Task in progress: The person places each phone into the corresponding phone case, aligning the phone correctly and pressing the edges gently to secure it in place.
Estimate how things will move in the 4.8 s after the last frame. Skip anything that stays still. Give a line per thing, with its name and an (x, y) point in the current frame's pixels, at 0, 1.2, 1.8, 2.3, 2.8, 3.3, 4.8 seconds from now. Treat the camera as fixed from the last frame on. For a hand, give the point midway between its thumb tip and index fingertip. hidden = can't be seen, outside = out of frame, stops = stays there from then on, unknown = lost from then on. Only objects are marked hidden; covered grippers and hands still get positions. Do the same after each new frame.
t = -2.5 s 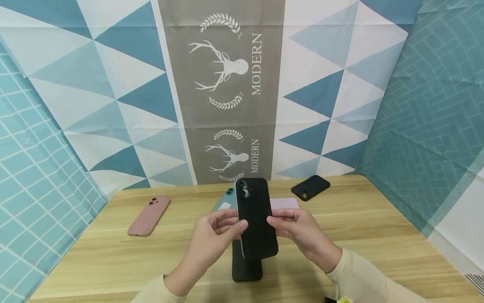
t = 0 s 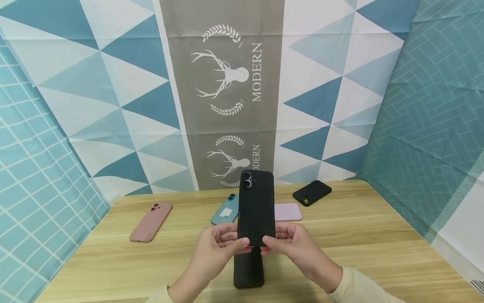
black phone case: (256, 209) (257, 226) (256, 233) (256, 239) (255, 242) (256, 246) (256, 265)
left hand: (245, 234) (244, 252) (241, 244) (241, 249) (237, 240) (239, 243) (240, 249)
right hand: (257, 236) (258, 242) (257, 247) (263, 243) (262, 244) (268, 241) (259, 247)

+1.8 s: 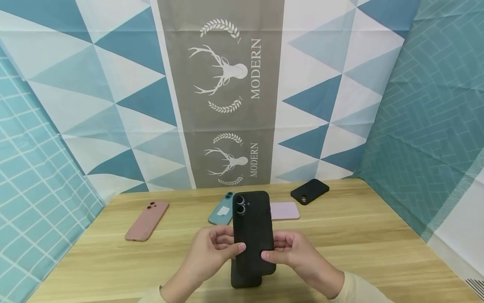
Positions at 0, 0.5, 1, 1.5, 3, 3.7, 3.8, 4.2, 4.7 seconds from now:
black phone case: (254, 233) (255, 240) (253, 243) (255, 246) (254, 266) (253, 269) (253, 269) (254, 270) (257, 266)
left hand: (239, 244) (239, 249) (235, 241) (237, 243) (238, 249) (239, 253) (239, 252) (240, 255) (244, 241)
right hand: (255, 247) (261, 243) (261, 245) (266, 242) (257, 248) (258, 244) (259, 243) (257, 237) (261, 232)

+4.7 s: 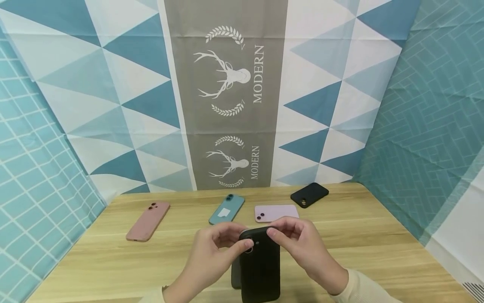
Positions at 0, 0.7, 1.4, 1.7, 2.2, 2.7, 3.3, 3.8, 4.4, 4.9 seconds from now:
black phone case: (259, 265) (255, 266) (252, 258) (256, 258) (252, 241) (221, 240) (208, 261) stops
pink phone case: (148, 221) (148, 221) (148, 221) (148, 221) (148, 221) (148, 221) (148, 221) (148, 221) (148, 221) (159, 211)
left hand: (247, 240) (244, 242) (233, 228) (238, 238) (238, 237) (207, 235) (197, 253) (199, 251) (181, 229) (147, 225)
right hand: (263, 232) (260, 235) (253, 247) (257, 249) (265, 228) (281, 224) (295, 220) (294, 224) (293, 226) (284, 231)

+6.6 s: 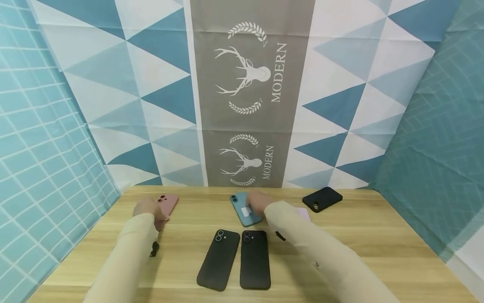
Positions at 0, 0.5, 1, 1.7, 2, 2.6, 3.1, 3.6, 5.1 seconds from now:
pink phone case: (166, 208) (165, 209) (165, 210) (164, 211) (164, 210) (164, 210) (172, 214) (178, 213) (222, 205)
teal phone with white sticker: (245, 209) (243, 210) (238, 213) (237, 212) (235, 208) (237, 208) (237, 208) (248, 206) (285, 200)
left hand: (155, 218) (154, 219) (155, 218) (152, 214) (152, 215) (154, 212) (156, 216) (170, 211) (205, 203)
right hand: (249, 209) (242, 214) (239, 222) (240, 218) (241, 215) (240, 209) (239, 209) (250, 206) (288, 199)

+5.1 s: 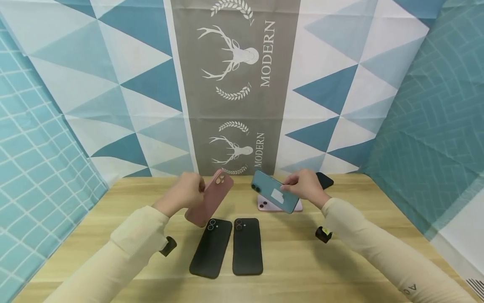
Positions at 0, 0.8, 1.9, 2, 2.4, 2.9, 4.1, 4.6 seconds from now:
pink phone case: (209, 198) (235, 211) (247, 209) (247, 209) (250, 210) (252, 207) (252, 192) (253, 189)
teal phone with white sticker: (275, 191) (277, 217) (267, 210) (267, 211) (267, 228) hidden hidden hidden
left hand: (192, 196) (218, 209) (229, 211) (229, 210) (231, 211) (232, 209) (245, 218) (248, 218)
right hand: (279, 188) (283, 216) (263, 219) (261, 219) stops

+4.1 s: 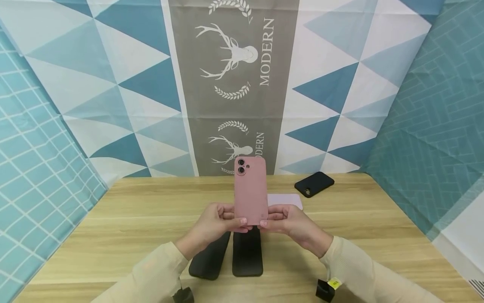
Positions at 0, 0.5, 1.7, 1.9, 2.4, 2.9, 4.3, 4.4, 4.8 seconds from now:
pink phone case: (251, 193) (253, 189) (257, 192) (256, 192) (255, 200) (255, 202) (258, 226) stops
right hand: (256, 220) (257, 218) (257, 218) (256, 219) (256, 228) (258, 221) (261, 232) (261, 232) (261, 222)

